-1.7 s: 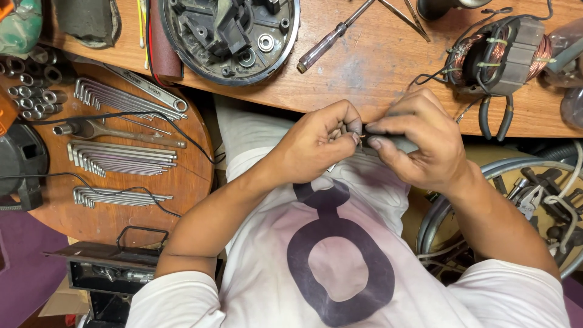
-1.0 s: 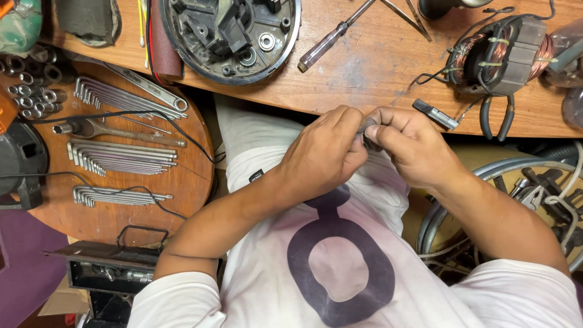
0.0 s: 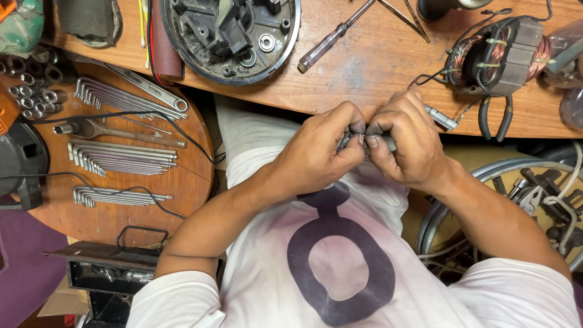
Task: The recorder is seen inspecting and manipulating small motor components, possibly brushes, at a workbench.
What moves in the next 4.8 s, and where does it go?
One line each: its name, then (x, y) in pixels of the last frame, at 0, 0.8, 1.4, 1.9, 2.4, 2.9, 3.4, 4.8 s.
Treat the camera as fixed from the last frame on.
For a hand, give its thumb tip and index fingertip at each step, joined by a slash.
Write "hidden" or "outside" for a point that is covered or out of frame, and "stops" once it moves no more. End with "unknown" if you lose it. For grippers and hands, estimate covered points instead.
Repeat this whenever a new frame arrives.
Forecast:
left hand: (360, 142)/(358, 135) (360, 148)/(362, 138) (367, 143)/(370, 131) (366, 141)/(371, 131) (363, 143)/(371, 131) (364, 149)/(368, 135) (367, 150)/(369, 141) (360, 141)/(354, 137)
right hand: (369, 136)/(372, 129) (373, 142)/(377, 134) (376, 136)/(381, 130) (380, 134)/(385, 129) (380, 136)/(382, 129) (379, 142)/(380, 134) (376, 144)/(377, 137) (370, 143)/(371, 138)

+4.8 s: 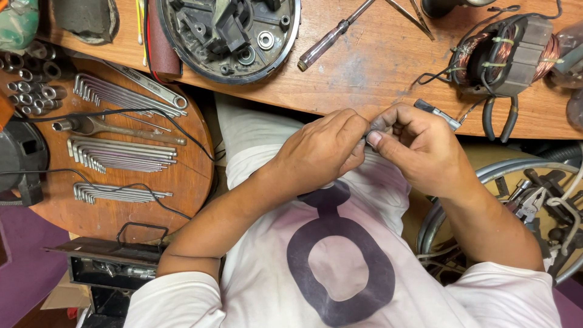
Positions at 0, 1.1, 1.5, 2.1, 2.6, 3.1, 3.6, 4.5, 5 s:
left hand: (362, 140)/(357, 137) (360, 135)/(357, 138) (353, 138)/(354, 139) (355, 149)/(366, 115) (355, 144)/(365, 127) (352, 146)/(368, 121) (357, 145)/(376, 125) (357, 139)/(360, 108) (362, 139)/(354, 104)
right hand: (372, 142)/(373, 137) (367, 126)/(382, 133) (363, 130)/(379, 137) (369, 130)/(386, 142) (374, 128)/(389, 141) (370, 131)/(386, 147) (371, 131)/(385, 146) (369, 131)/(386, 144) (375, 132)/(388, 141)

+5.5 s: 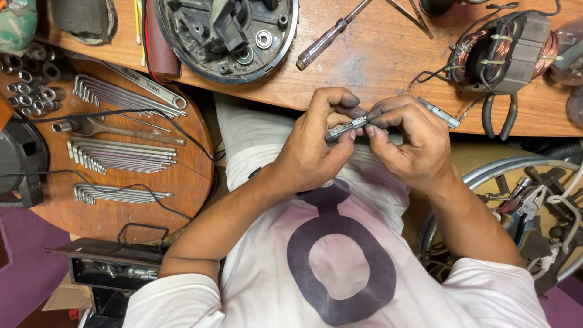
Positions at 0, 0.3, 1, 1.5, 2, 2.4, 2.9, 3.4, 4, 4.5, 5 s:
metal carbon brush holder: (346, 128) (345, 126) (344, 129) (347, 131) (348, 130) (347, 130) (346, 131) (345, 129) (336, 117) (325, 113) (326, 114)
left hand: (354, 130)/(354, 99) (353, 128)/(348, 105) (353, 132)/(346, 108) (356, 133)/(355, 108) (355, 131)/(351, 106) (356, 132)/(352, 109) (355, 134)/(348, 109) (356, 128)/(353, 106) (345, 116)/(344, 99) (332, 109)/(328, 90) (334, 110)/(328, 90)
right hand: (369, 122)/(375, 127) (371, 120)/(376, 121) (373, 122)/(382, 127) (368, 125)/(377, 132) (371, 124)/(380, 132) (370, 126)/(378, 135) (377, 130)/(385, 133) (377, 125)/(385, 122) (387, 110)/(388, 106) (378, 107)/(379, 96) (370, 90)/(372, 85)

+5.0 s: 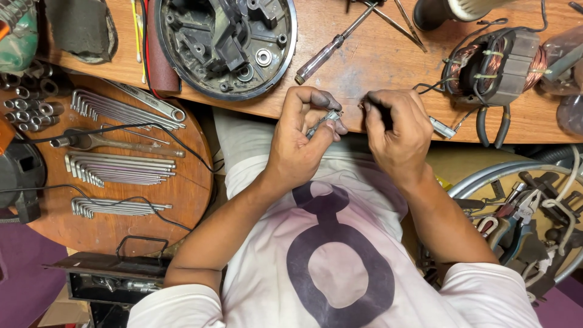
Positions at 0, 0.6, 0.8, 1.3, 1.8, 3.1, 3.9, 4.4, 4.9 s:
metal carbon brush holder: (323, 123) (332, 132) (333, 135) (334, 136) (339, 138) (341, 140) (345, 140) (351, 145) (349, 148)
small metal terminal clip: (362, 107) (371, 91) stops
small dark coil spring: hidden (352, 123) (353, 126) (355, 128) (360, 130) (359, 134) hidden hidden (364, 146)
left hand: (331, 120)/(325, 100) (341, 131)/(339, 111) (342, 133)/(341, 112) (341, 138)/(345, 112) (340, 143)/(349, 114) (353, 139)/(354, 119) (352, 140)/(358, 125) (356, 148)/(366, 133) (356, 153)/(362, 133)
right hand: (365, 100)/(368, 95) (351, 131)/(359, 128) (352, 131)/(361, 131) (358, 131)/(365, 134) (363, 137)/(373, 138) (365, 140)/(374, 136) (362, 143)/(371, 139) (362, 151)/(374, 145) (364, 153)/(376, 144)

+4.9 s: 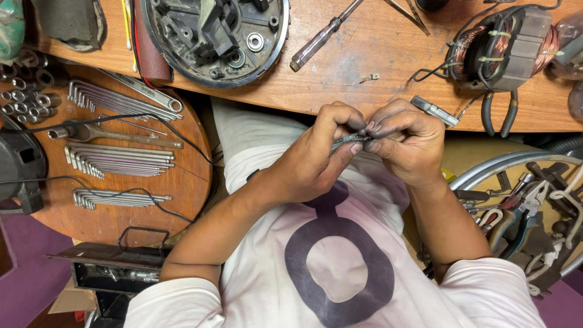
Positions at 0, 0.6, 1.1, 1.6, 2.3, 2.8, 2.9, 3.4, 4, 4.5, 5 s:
small dark coil spring: (363, 138) (365, 141) (369, 141) (372, 141) (371, 140) (376, 135) (374, 136) (366, 138) (365, 144) (363, 149) hidden
left hand: (354, 146)/(360, 124) (355, 145)/(361, 126) (358, 147)/(370, 136) (358, 143)/(351, 133) (354, 139)/(348, 133) (357, 142)/(353, 132) (358, 142)/(353, 134) (356, 143)/(351, 138) (352, 148)/(353, 141) stops
right hand: (364, 145)/(377, 135) (366, 150)/(379, 141) (368, 150)/(383, 140) (377, 148)/(394, 138) (377, 147)/(388, 139) (380, 139)/(390, 133) (375, 138)/(386, 132) (368, 142)/(376, 136) (364, 148)/(374, 142) (365, 153)/(373, 148) (363, 150)/(368, 151)

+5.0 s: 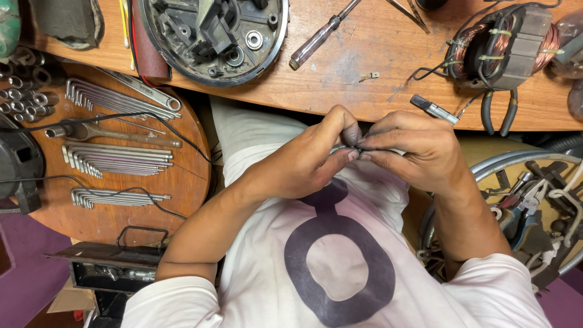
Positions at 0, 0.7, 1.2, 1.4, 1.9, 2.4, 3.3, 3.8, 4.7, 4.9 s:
metal carbon brush holder: (339, 149) (336, 151) (336, 144) (335, 145) (335, 143) (332, 137) (330, 142) (330, 141) (332, 147) (332, 148)
left hand: (353, 152)/(350, 142) (354, 154)/(347, 143) (349, 149)/(343, 141) (349, 148)/(341, 141) (350, 146)/(342, 139) (345, 139)/(338, 132) (345, 140)/(338, 136) (344, 138)/(338, 136) (347, 146)/(340, 138) (348, 148)/(342, 142)
right hand: (362, 149)/(367, 149) (362, 151)/(363, 150) (359, 150)/(358, 144) (360, 147)/(359, 143) (360, 142)/(365, 140) (356, 138)/(358, 143) (358, 138)/(359, 139) (355, 140)/(359, 137) (359, 143)/(359, 144) (362, 142)/(362, 143)

